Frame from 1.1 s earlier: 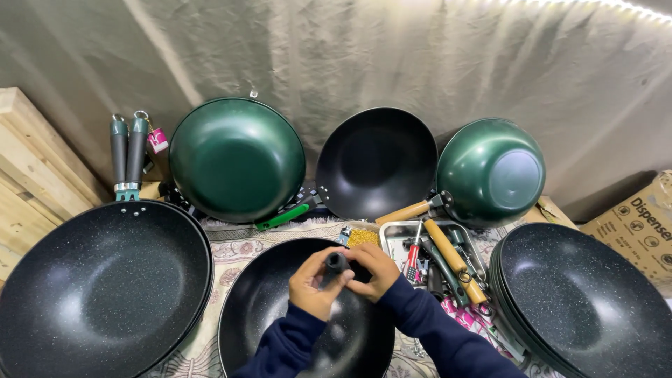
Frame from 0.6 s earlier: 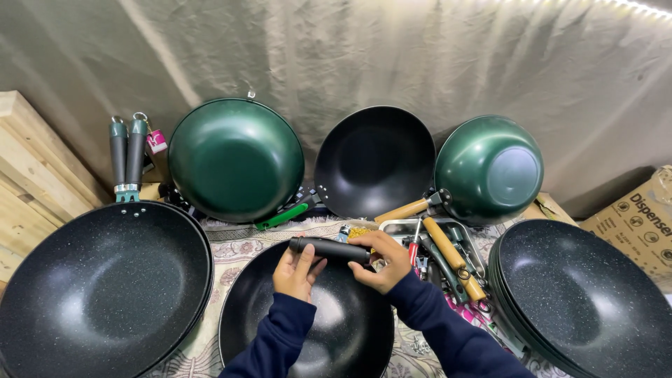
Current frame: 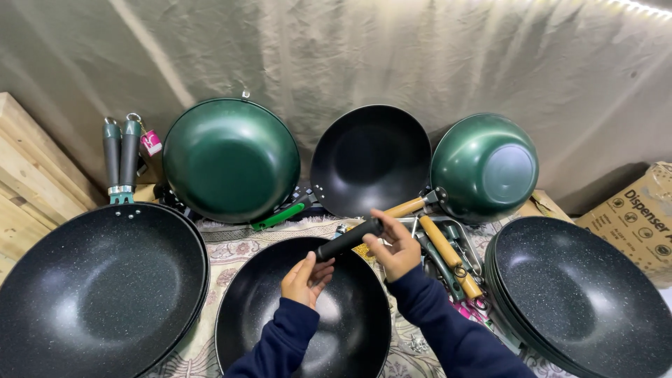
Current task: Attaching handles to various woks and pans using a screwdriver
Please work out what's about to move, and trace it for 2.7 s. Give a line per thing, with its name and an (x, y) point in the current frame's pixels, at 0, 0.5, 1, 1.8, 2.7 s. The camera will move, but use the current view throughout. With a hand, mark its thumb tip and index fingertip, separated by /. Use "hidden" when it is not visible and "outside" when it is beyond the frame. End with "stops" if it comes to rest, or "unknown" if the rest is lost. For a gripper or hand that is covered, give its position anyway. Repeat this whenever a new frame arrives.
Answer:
black cylindrical pan handle: (349, 240) (362, 244) (362, 238) (378, 235) (369, 244)
black speckled wok with metal bracket: (303, 318) (303, 318) (300, 320) (291, 358) (293, 361)
left hand: (312, 254)/(322, 256) (339, 264)/(345, 274) (332, 240)/(323, 227) (339, 277)/(326, 276) (342, 280)/(327, 278)
right hand: (366, 238)/(373, 212) (363, 235)/(373, 220) (363, 233)/(373, 218) (379, 232)/(396, 214) (373, 242)/(386, 223)

